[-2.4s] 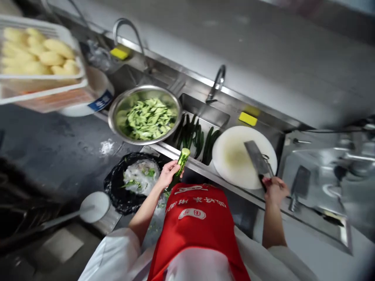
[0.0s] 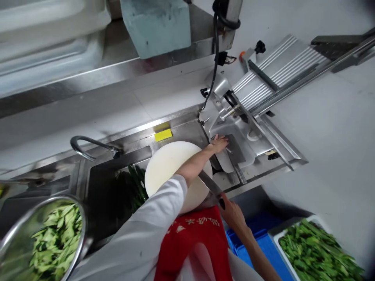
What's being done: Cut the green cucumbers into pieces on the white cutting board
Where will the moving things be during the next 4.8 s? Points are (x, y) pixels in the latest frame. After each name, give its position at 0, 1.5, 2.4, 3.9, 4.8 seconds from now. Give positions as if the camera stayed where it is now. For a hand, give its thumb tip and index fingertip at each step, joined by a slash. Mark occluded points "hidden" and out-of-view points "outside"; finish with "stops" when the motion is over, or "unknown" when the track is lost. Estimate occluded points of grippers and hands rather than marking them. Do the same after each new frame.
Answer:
steel cleaver: (211, 185) (191, 191) (204, 178) (190, 187) (185, 192)
left hand: (228, 142)/(229, 144) (179, 192)/(180, 188) (186, 180)/(186, 178) (179, 191)/(180, 187) (173, 191)/(175, 186)
right hand: (218, 203)/(218, 196) (207, 209)/(209, 206) (216, 194)/(220, 192) (207, 203)/(210, 198) (201, 206)/(202, 200)

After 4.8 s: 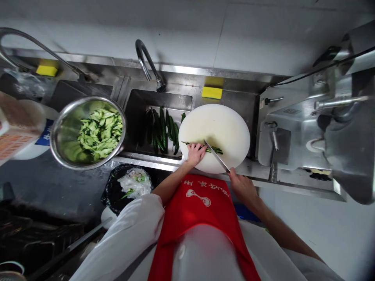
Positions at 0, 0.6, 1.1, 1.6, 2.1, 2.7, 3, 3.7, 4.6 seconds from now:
steel cleaver: (217, 157) (212, 155) (225, 171) (203, 151) (219, 170) (219, 167) (222, 174) (206, 155) (204, 154)
left hand: (205, 150)/(207, 147) (200, 149)/(202, 147) (195, 148)/(197, 147) (195, 149)/(197, 147) (164, 158)/(162, 156) (183, 143)/(184, 142) (199, 145)/(200, 143) (195, 148)/(197, 148) (195, 148)/(198, 148)
right hand: (230, 176)/(230, 171) (224, 173)/(226, 171) (241, 190)/(241, 190) (215, 170)/(217, 166) (234, 187)/(236, 189) (232, 183)/(235, 185) (234, 190)/(236, 191) (217, 172)/(218, 170) (214, 172)/(216, 172)

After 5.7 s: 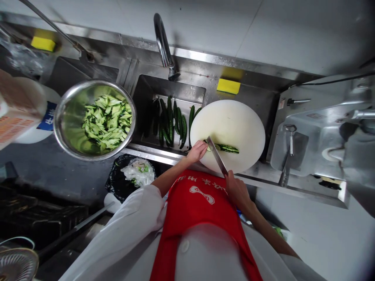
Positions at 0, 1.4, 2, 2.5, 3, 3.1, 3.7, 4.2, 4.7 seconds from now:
partly peeled green cucumber: (223, 148) (222, 148) (222, 147) (223, 147) (233, 145) (234, 145) (228, 144) stops
steel cleaver: (217, 156) (216, 157) (215, 156) (221, 172) (218, 160) (223, 155) (217, 157) stops
left hand: (207, 149)/(210, 148) (206, 149)/(209, 147) (206, 149)/(209, 147) (216, 139)/(216, 137) (219, 138)/(219, 132) (212, 137)/(208, 132) (209, 151)/(211, 150) stops
right hand: (224, 177)/(226, 177) (222, 177)/(224, 178) (222, 175)/(224, 177) (236, 193)/(236, 192) (227, 177)/(228, 177) (231, 174)/(232, 176) (228, 178)/(228, 176) (227, 176)/(226, 174) (225, 175)/(225, 173)

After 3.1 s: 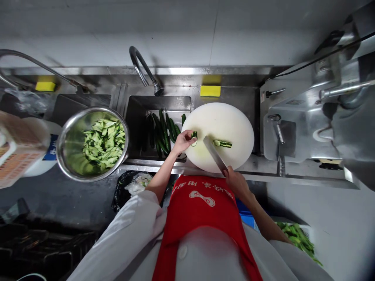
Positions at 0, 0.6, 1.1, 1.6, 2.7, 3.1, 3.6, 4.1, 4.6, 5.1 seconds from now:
steel cleaver: (215, 155) (209, 158) (207, 157) (207, 158) (205, 158) (207, 160) (213, 163) (210, 164) (212, 157) (212, 157)
left hand: (199, 139)/(196, 135) (200, 153)/(202, 152) (199, 153)/(202, 151) (198, 154)/(201, 152) (197, 156)/(200, 153) (197, 156)/(200, 153) (190, 146)/(192, 144) (222, 137)/(224, 129) (202, 153)/(203, 152) (203, 153)/(206, 153)
right hand: (225, 172)/(227, 173) (222, 176)/(223, 175) (221, 175)/(221, 173) (219, 174)/(220, 172) (218, 176)/(219, 174) (218, 175)/(220, 176) (226, 180)/(228, 180) (220, 175)/(222, 175) (222, 172)/(223, 173) (224, 175)/(224, 173)

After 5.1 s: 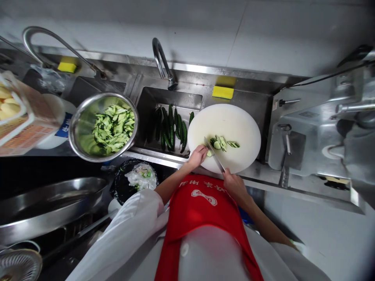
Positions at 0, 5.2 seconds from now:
left hand: (207, 152)/(209, 152) (211, 185)/(210, 186)

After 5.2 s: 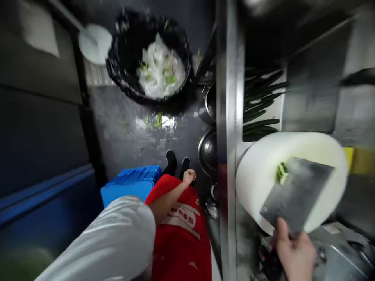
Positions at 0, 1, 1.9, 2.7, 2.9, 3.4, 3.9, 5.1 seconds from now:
partly peeled green cucumber: (282, 173) (274, 175) (275, 179) (273, 179) (278, 180) (266, 163) (273, 174) (273, 179)
steel cleaver: hidden (302, 207) (296, 198) (298, 204) (302, 201) (283, 208) (295, 203) (285, 200)
left hand: (198, 173)/(196, 173) (305, 189)/(300, 186) (308, 188)/(302, 186) (298, 185)/(296, 185) (312, 188)/(305, 187) (321, 221)/(323, 225) (323, 175)/(314, 169) (299, 186)/(295, 187)

